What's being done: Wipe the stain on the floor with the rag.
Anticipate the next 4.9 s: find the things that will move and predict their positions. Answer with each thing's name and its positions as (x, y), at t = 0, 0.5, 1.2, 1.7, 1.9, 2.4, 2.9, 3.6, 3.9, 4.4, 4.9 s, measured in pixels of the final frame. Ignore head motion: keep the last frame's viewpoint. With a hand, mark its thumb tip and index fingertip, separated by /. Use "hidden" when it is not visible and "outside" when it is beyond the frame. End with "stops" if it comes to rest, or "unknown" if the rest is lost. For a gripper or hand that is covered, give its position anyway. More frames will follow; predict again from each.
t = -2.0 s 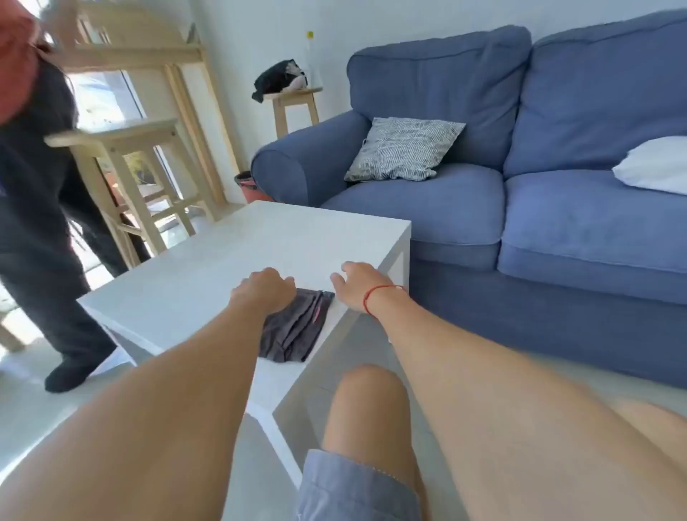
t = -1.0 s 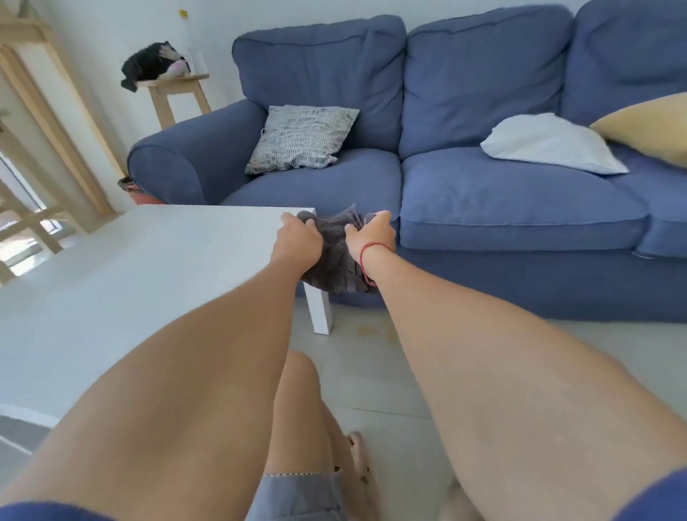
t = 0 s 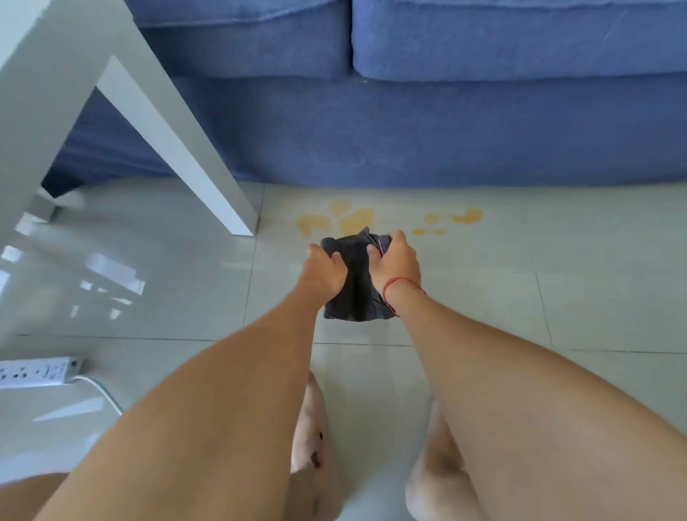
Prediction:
dark grey rag: (357, 277) (364, 288) (360, 271) (347, 276) (372, 269) (336, 267) (355, 254) (348, 257) (332, 230) (337, 250) (299, 239)
left hand: (334, 252)/(321, 256) (295, 258)/(266, 247) (295, 256)/(263, 245) (293, 256)/(263, 246) (291, 257)/(263, 246) (284, 256)/(259, 246) (272, 255)/(233, 249) (248, 255)/(220, 248) stops
right hand: (373, 243)/(387, 242) (338, 286)/(350, 261) (338, 264)/(345, 245) (331, 280)/(327, 266) (354, 267)/(354, 252) (311, 273)/(315, 253) (332, 249)/(336, 232) (328, 257)/(329, 242) (302, 225)/(309, 208) (318, 254)/(315, 239) (275, 247)/(275, 233)

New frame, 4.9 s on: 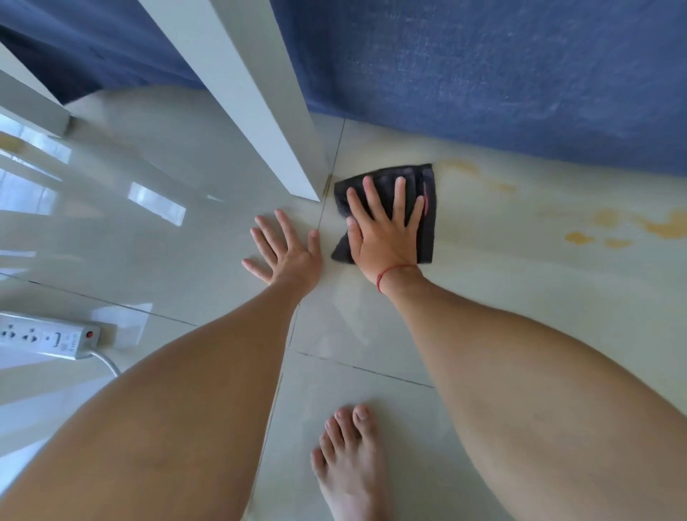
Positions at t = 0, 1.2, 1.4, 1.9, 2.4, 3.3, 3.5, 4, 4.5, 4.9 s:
dark grey rag: (385, 214) (448, 230) (496, 239) (407, 205) (487, 228) (501, 261) (570, 261) (514, 230) (595, 260) (560, 229)
left hand: (312, 230)/(278, 210) (369, 222)/(352, 187) (352, 235)/(318, 209) (334, 234)/(305, 207) (332, 235)/(305, 207) (401, 220)/(380, 197) (434, 227)/(417, 190) (436, 226)/(421, 189) (486, 224)/(467, 184) (484, 223)/(465, 185)
right hand: (352, 223)/(353, 198) (421, 241)/(413, 216) (470, 240)/(465, 211) (368, 209)/(369, 178) (458, 222)/(463, 193) (476, 263)/(476, 232) (536, 255)/(559, 221) (487, 230)/(491, 201) (568, 248)/(586, 217) (527, 225)/(538, 196)

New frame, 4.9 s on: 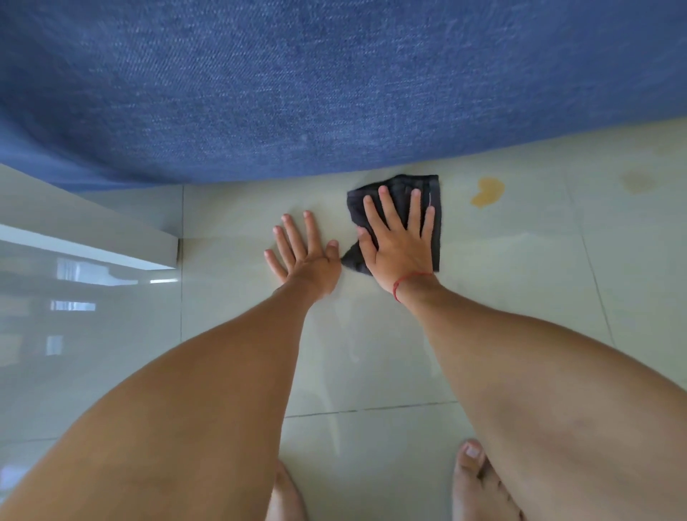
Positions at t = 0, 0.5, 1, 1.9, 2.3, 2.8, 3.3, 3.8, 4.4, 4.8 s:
dark grey rag: (395, 226) (530, 231) (423, 223) (342, 217) (423, 240) (280, 247) (309, 225) (305, 264) (248, 291) (363, 259)
left hand: (329, 241)/(305, 211) (350, 236)/(331, 206) (349, 236)/(330, 205) (269, 237)/(255, 212) (241, 274)/(222, 246) (200, 291)/(183, 272) (193, 295)/(163, 276) (176, 302)/(148, 284) (173, 303)/(148, 284) (260, 276)/(235, 252)
right hand: (365, 231)/(370, 202) (508, 217)/(527, 199) (393, 229)/(395, 206) (313, 229)/(315, 208) (399, 244)/(399, 217) (254, 272)/(250, 250) (275, 236)/(277, 202) (287, 284)/(279, 259) (235, 320)/(221, 299) (347, 274)/(338, 245)

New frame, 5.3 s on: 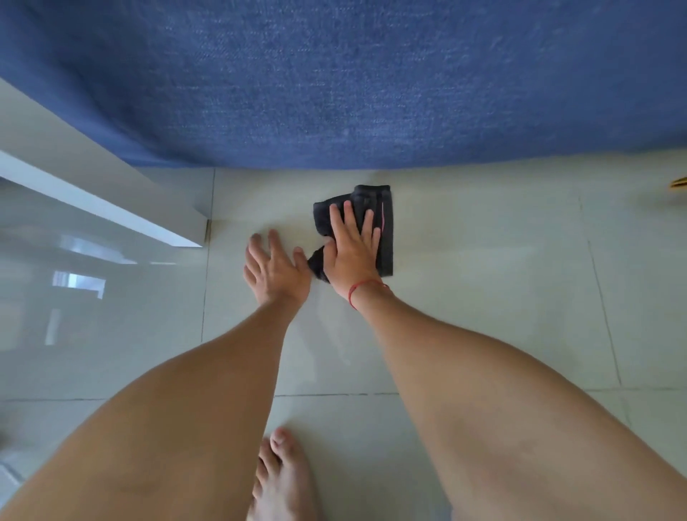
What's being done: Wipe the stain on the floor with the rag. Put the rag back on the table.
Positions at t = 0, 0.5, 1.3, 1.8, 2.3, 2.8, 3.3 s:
dark grey rag: (354, 232) (353, 235) (360, 253) (343, 240) hidden hidden hidden
left hand: (293, 249)/(273, 230) (343, 229)/(318, 239) (340, 245)/(327, 253) (294, 205)/(277, 219) unknown
right hand: (331, 240)/(333, 206) (351, 219)/(382, 227) (376, 247)/(386, 246) (382, 222)/(385, 216) unknown

